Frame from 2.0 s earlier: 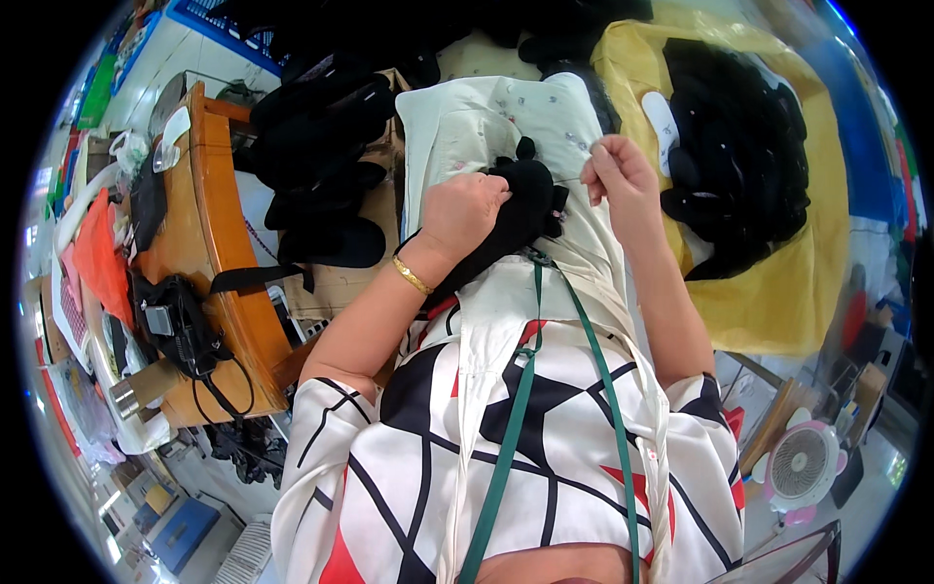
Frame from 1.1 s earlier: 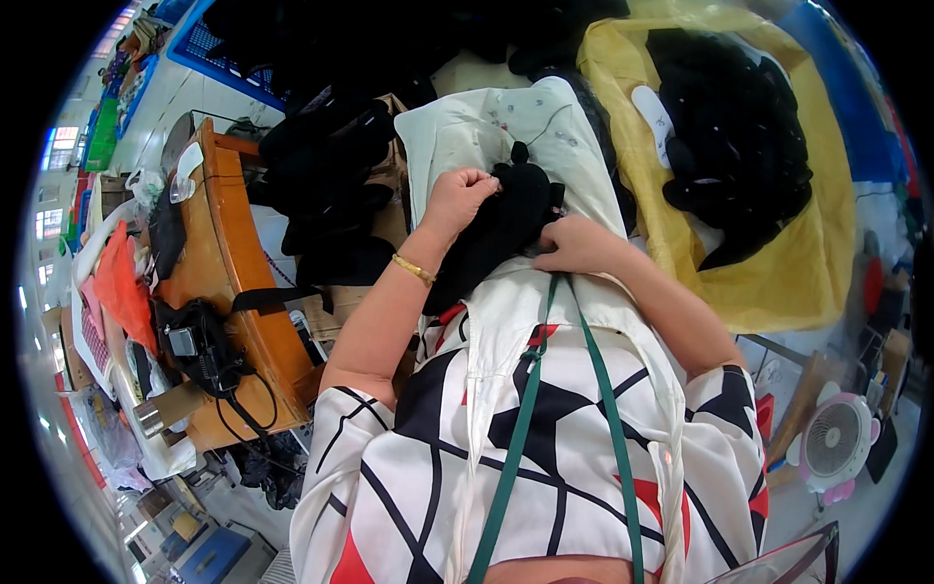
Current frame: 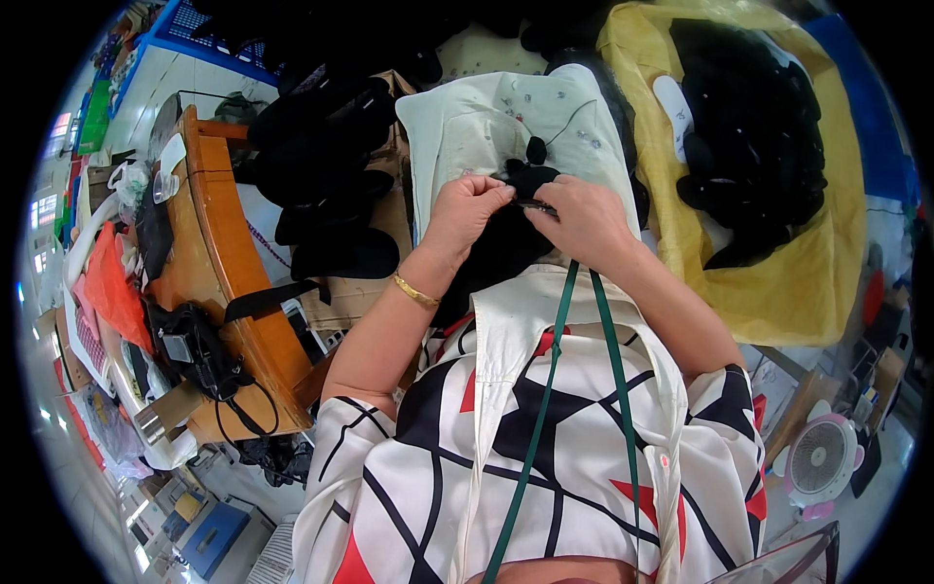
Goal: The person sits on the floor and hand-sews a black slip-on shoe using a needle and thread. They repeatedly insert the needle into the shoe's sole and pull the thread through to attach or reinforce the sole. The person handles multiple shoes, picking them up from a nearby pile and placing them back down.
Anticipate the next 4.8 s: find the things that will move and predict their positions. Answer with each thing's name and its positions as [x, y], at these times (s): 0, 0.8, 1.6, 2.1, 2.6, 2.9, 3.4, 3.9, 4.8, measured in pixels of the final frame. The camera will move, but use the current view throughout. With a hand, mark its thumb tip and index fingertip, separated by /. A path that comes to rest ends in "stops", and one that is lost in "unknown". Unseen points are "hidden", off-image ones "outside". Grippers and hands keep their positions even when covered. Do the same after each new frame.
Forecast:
black slip-on shoe: [499, 241] [505, 225] [508, 226] [471, 222] [475, 235] [487, 237] [625, 106] hidden hidden
sewing needle with black thread: [517, 197] [624, 157] [584, 183] hidden hidden hidden [492, 147] [635, 182] [583, 205]
dark thread snips: [537, 207] hidden hidden hidden hidden hidden [531, 247] stops
left hand: [512, 190]/[511, 192] [506, 250]/[501, 250] [486, 211]/[499, 228] [475, 239]/[483, 210] [511, 258]/[506, 250] [501, 242]/[494, 243] [497, 163]/[495, 147] [535, 149]/[523, 147] [518, 216]/[515, 191]
right hand: [535, 213]/[546, 205] [643, 143]/[637, 146] [575, 201]/[576, 190] [552, 211]/[553, 214] [517, 226]/[534, 217] [556, 202]/[571, 212] [706, 155]/[687, 156] [648, 180]/[633, 184] [544, 219]/[538, 203]

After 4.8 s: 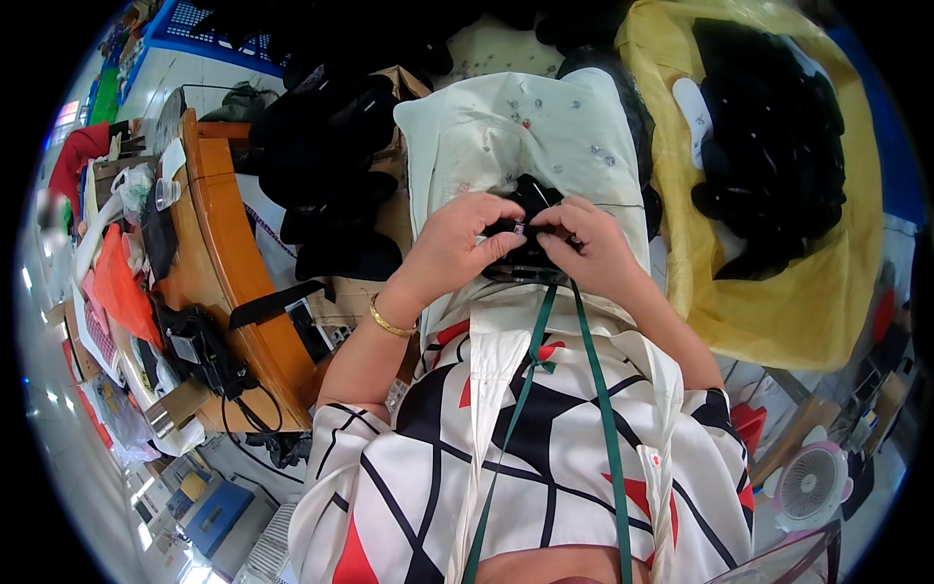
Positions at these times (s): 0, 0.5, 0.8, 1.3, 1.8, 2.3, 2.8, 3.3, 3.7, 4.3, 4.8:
sewing needle with black thread: [587, 227] [546, 246] [528, 270] [524, 272] [523, 281] [524, 289] hidden hidden hidden hidden [618, 193]
small black fabric bow: [508, 229] [507, 257] [525, 277] [523, 278] [521, 287] [523, 294] [528, 289] [513, 257] [514, 262] [510, 249] [492, 230]
left hand: [517, 239]/[516, 211] [506, 268]/[511, 250] [512, 281]/[518, 263] [511, 284]/[517, 267] [512, 290]/[517, 274] [513, 294]/[520, 282] [524, 304]/[525, 289] [523, 274]/[524, 258] [526, 261]/[527, 250] [521, 254]/[520, 243] [497, 234]/[494, 227]
right hand: [545, 241]/[540, 223] [559, 248]/[550, 241] [558, 272]/[543, 265] [559, 274]/[538, 268] [544, 279]/[531, 276] [541, 285]/[535, 283] [535, 292]/[520, 248] [542, 272]/[530, 265] [540, 294]/[525, 290] [537, 278]/[520, 273] [654, 164]/[645, 172]

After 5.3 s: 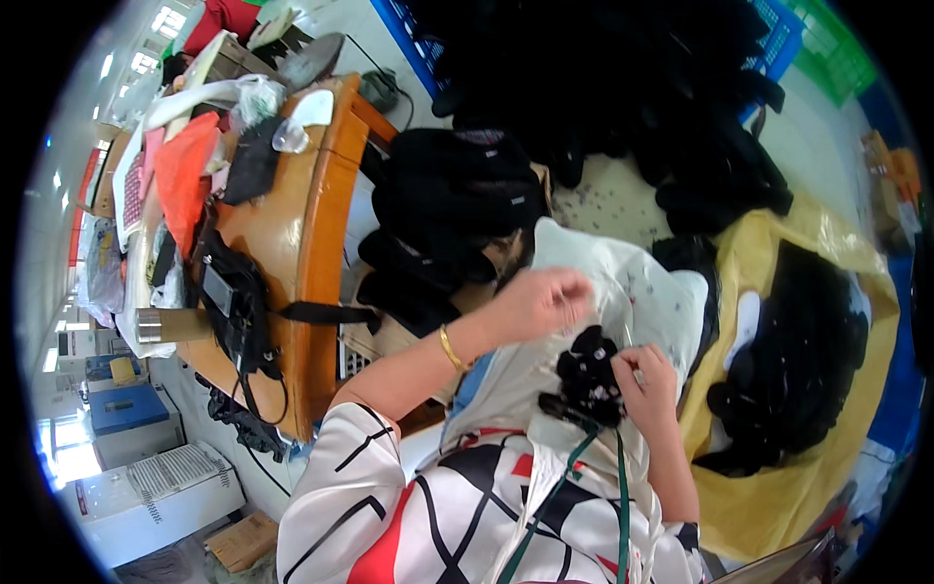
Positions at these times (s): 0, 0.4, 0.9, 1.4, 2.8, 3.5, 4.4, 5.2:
black slip-on shoe: [455, 155] [464, 154] [562, 348] [569, 377] [564, 374] [564, 376] [551, 383] [607, 365]
sewing needle with black thread: [688, 385] [691, 373] [693, 359] [640, 360] [573, 381] [574, 382] [578, 373] [697, 399]
small black fabric bow: [608, 364] [637, 356] [673, 346] [620, 359] hidden hidden hidden [591, 384]
left hand: [584, 310]/[582, 296] [492, 168]/[485, 152] [483, 383]/[486, 384] [554, 406]/[567, 378] [568, 371]/[569, 380] [567, 373]/[572, 377] [576, 390]/[585, 387] [580, 388]/[599, 376]
right hand: [615, 363]/[620, 361] [614, 359]/[618, 360] [690, 362]/[681, 365] [633, 377]/[626, 377] [582, 403]/[578, 398] [580, 398]/[577, 393] [594, 379]/[600, 375] [714, 382]/[708, 382]

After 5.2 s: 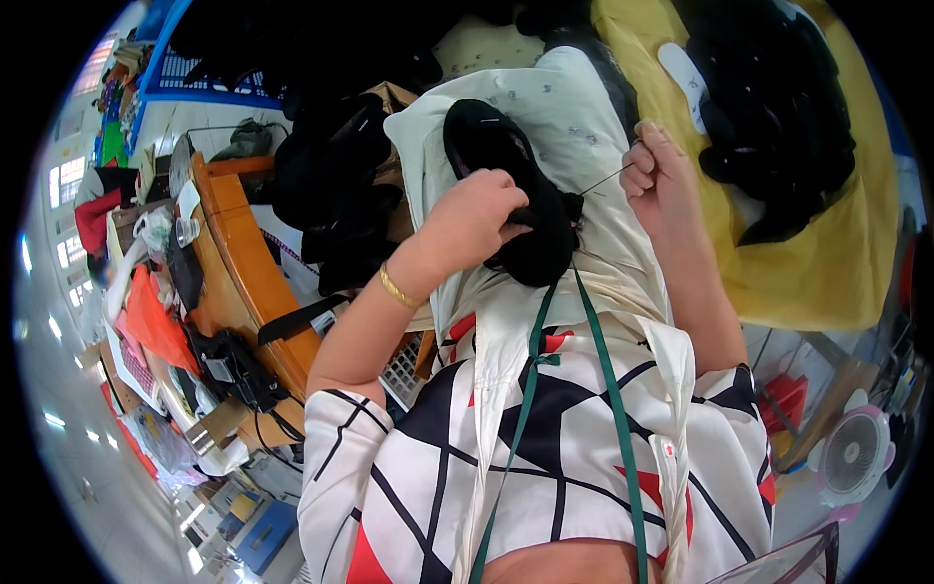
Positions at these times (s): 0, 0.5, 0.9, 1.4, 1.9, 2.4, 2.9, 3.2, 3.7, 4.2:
sewing needle with black thread: [636, 158] [691, 155] [604, 178] [518, 232] [528, 237] [552, 237] [556, 238] hidden hidden hidden
small black fabric bow: [518, 218] [502, 220] [501, 223] [508, 229] [522, 235] [547, 232] [551, 232] [554, 231] [554, 234] [536, 238]
left hand: [511, 228]/[520, 204] [523, 229]/[513, 230] [498, 227]/[502, 223] [498, 225]/[506, 223] [507, 231]/[509, 222] [534, 241]/[536, 233] [534, 238]/[534, 227] [538, 241]/[540, 232] [542, 243]/[543, 237] [533, 243]/[533, 230]
right hand: [640, 128]/[633, 132] [698, 142]/[692, 144] [613, 186]/[604, 182] [541, 240]/[535, 233] [544, 244]/[542, 244] [552, 243]/[548, 245] [557, 247]/[548, 242] [556, 246]/[549, 241] [556, 250]/[545, 222] [539, 216]/[534, 205]

